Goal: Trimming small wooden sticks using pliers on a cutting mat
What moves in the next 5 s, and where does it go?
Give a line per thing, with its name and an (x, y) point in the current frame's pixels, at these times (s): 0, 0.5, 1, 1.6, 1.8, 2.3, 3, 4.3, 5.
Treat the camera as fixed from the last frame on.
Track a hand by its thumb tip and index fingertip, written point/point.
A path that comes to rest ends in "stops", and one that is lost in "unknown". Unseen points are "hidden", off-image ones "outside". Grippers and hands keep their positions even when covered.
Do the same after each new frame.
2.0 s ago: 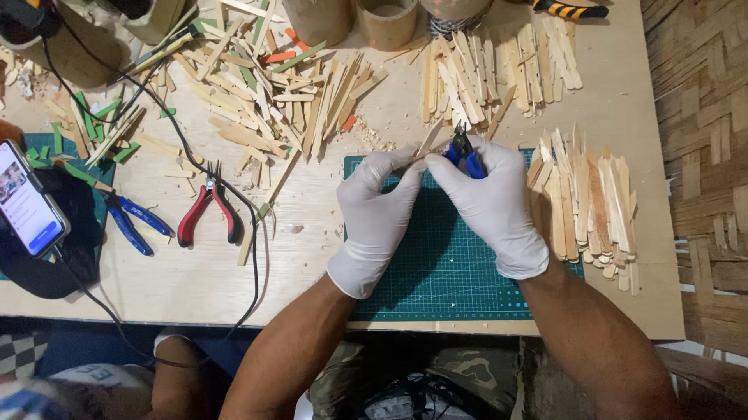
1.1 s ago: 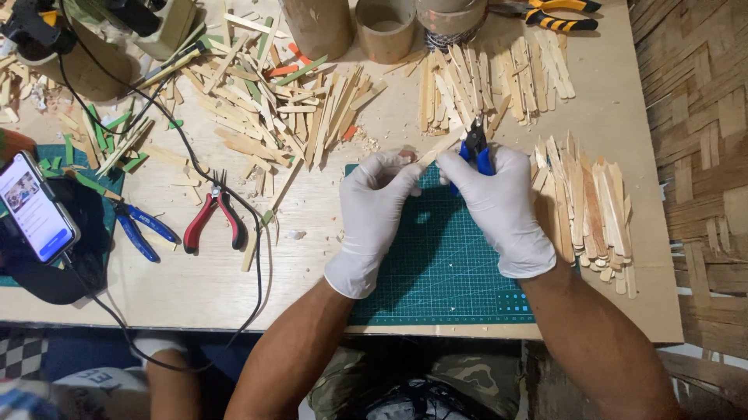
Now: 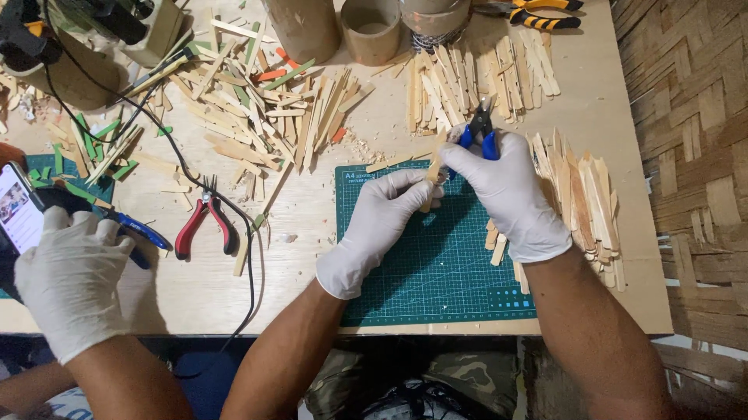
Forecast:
blue-handled flush cutters: (480, 129) (451, 150) (433, 164) (421, 179) (419, 181) (438, 164) (487, 124) (449, 153) (439, 157)
pointed notched wooden stick: (437, 161) (399, 145) (392, 144) (379, 161) (378, 162) (375, 158) (445, 83) (402, 122) (392, 128)
pointed notched wooden stick: (390, 161) hidden hidden hidden hidden hidden hidden (370, 115) (387, 127)
left hand: (435, 185)/(440, 180) (406, 161)/(400, 155) (395, 152)/(389, 145) (380, 146)/(375, 153) (379, 149)/(374, 155) (379, 136)/(375, 156) (399, 169)/(397, 158) (383, 139)/(377, 142) (412, 160)/(396, 143)
right hand: (432, 146)/(447, 137) (403, 161)/(418, 162) (394, 179)/(404, 186) (398, 189)/(406, 200) (393, 192)/(403, 204) (400, 179)/(415, 190) (441, 143)/(451, 151) (410, 167)/(419, 175) (391, 167)/(401, 172)

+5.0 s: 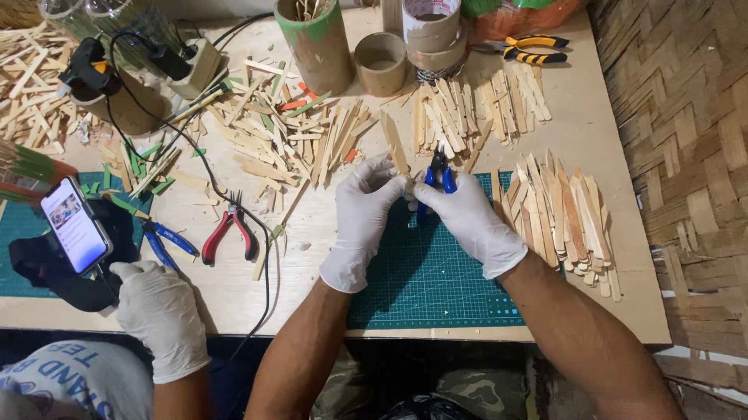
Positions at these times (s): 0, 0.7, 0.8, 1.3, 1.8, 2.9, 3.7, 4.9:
blue-handled flush cutters: (438, 173) (440, 172) (440, 171) (441, 171) (494, 141) (537, 126) (526, 172) (578, 153)
pointed notched wooden stick: (397, 149) (400, 150) (401, 149) (403, 151) (389, 171) (368, 212) stops
pointed notched wooden stick: (392, 146) (393, 148) (390, 147) (388, 146) (385, 171) hidden (379, 213) (379, 213)
left hand: (414, 175)/(400, 161) (409, 172)/(402, 170) (412, 172)/(403, 169) (414, 171)/(404, 169) (395, 191)/(388, 179) (421, 163)/(403, 162) (473, 205)/(465, 215) (499, 266)/(497, 242)
right hand: (395, 181)/(405, 186) (402, 181)/(409, 184) (406, 181)/(412, 185) (404, 181)/(411, 183) (459, 143)/(464, 148) (517, 124)/(527, 139) (513, 197)/(537, 210) (570, 172)/(581, 181)

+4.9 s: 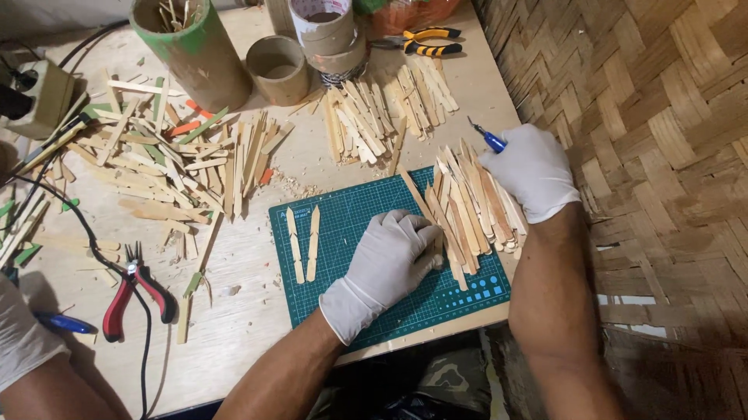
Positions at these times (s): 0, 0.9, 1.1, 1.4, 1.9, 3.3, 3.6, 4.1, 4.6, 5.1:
blue-handled flush cutters: (490, 139) (474, 132) (466, 123) (446, 129) (434, 139) (380, 189) (380, 183) (387, 174) (375, 185) (382, 180)
pointed notched wooden stick: (313, 243) (313, 243) (313, 243) (313, 243) (313, 243) (318, 227) (330, 233) (344, 199) (352, 208) (351, 200)
pointed tan wooden stick: hidden hidden (433, 187) (409, 183) (397, 160) (366, 209) (366, 207) (364, 199) (352, 201) (355, 192)
left hand: (441, 262)/(435, 239) (449, 253)/(439, 214) (441, 226)/(424, 199) (420, 211)/(409, 200) (406, 207)/(407, 196) (312, 244)/(293, 248) (322, 238)/(313, 242) (347, 208)/(333, 188) (349, 210)/(348, 196) (361, 215)/(359, 199)
right hand: (486, 158)/(496, 165) (465, 160)/(478, 167) (434, 144)/(449, 150) (409, 144)/(423, 146) (395, 152)/(406, 154) (367, 204)/(368, 198) (369, 200)/(369, 196) (365, 192)/(376, 192) (354, 197)/(360, 193) (355, 197)/(364, 196)

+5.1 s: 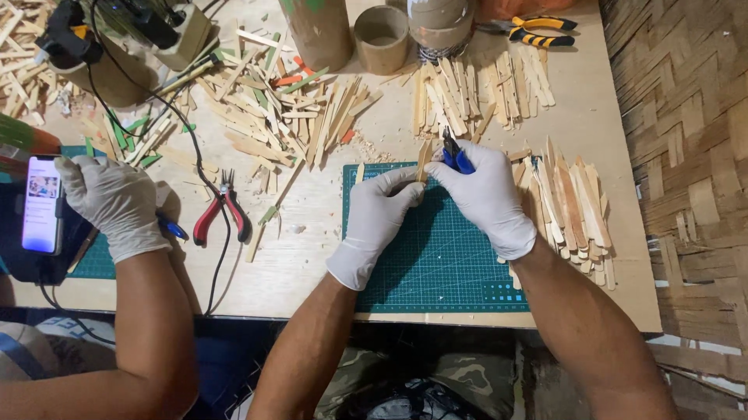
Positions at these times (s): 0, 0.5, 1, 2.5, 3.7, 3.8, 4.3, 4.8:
blue-handled flush cutters: (455, 155) (452, 159) (450, 162) (435, 183) (438, 165) (440, 165) (448, 160) (444, 178)
pointed tan wooden stick: (425, 162) (424, 162) (423, 164) (378, 156) (382, 149) (383, 149) (397, 135) (399, 131)
left hand: (425, 186)/(427, 171) (425, 182)/(421, 167) (422, 179)/(422, 170) (390, 158)/(386, 162) (399, 158)/(398, 157) (398, 159)/(396, 153) (421, 172)/(419, 172) (412, 166)/(412, 165)
right hand: (424, 167)/(433, 166) (420, 166)/(432, 166) (420, 165)/(431, 172) (410, 175)/(414, 166) (399, 179)/(412, 180) (400, 178)/(413, 179) (401, 166)/(415, 175) (433, 180)/(431, 174)

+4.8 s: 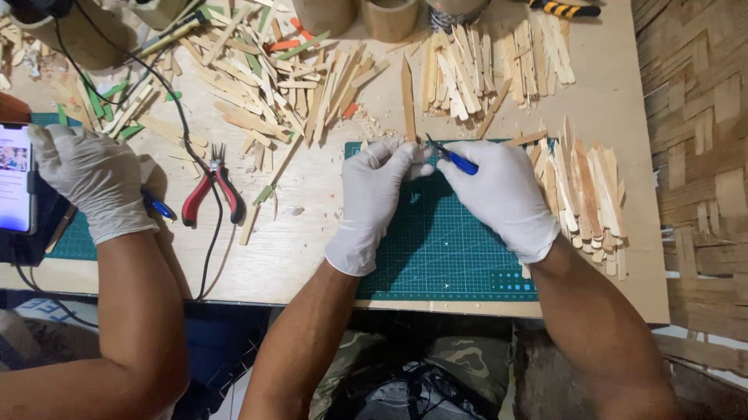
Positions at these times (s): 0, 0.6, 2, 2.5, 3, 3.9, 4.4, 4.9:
blue-handled flush cutters: (455, 159) (454, 163) (454, 164) (454, 165) (454, 165) (448, 164) (442, 163) (439, 164)
pointed tan wooden stick: (408, 105) (420, 111) (421, 111) (420, 112) (422, 113) (418, 114) stops
right hand: (443, 161)/(440, 154) (444, 166)/(443, 147) (445, 167)/(443, 145) (446, 167)/(442, 145) (447, 166)/(444, 146) (443, 164)/(443, 165) (439, 163)/(447, 176) (435, 164)/(444, 167)

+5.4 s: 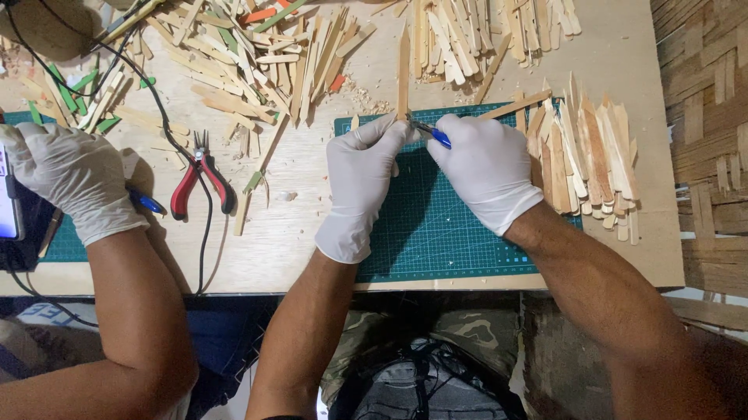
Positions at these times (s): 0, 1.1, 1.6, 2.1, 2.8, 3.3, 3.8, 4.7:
blue-handled flush cutters: (435, 134) (459, 110) (450, 110) (456, 114) (436, 153) (432, 148) (428, 146) (426, 144)
pointed tan wooden stick: (403, 79) (389, 76) (386, 75) (389, 105) (370, 105) (374, 106) (372, 104) (368, 104)
left hand: (405, 128)/(401, 111) (402, 115)/(401, 107) (417, 120)/(417, 121) (402, 109)/(400, 114) (384, 95)/(381, 109) (386, 101)/(388, 112) (384, 103)/(385, 116) (381, 104)/(383, 118)
right hand: (425, 135)/(444, 138) (420, 118)/(436, 135) (395, 125)/(415, 138) (419, 147)/(428, 149) (425, 156)/(436, 181) (423, 148)/(444, 181) (418, 144)/(435, 178) (413, 138)/(429, 172)

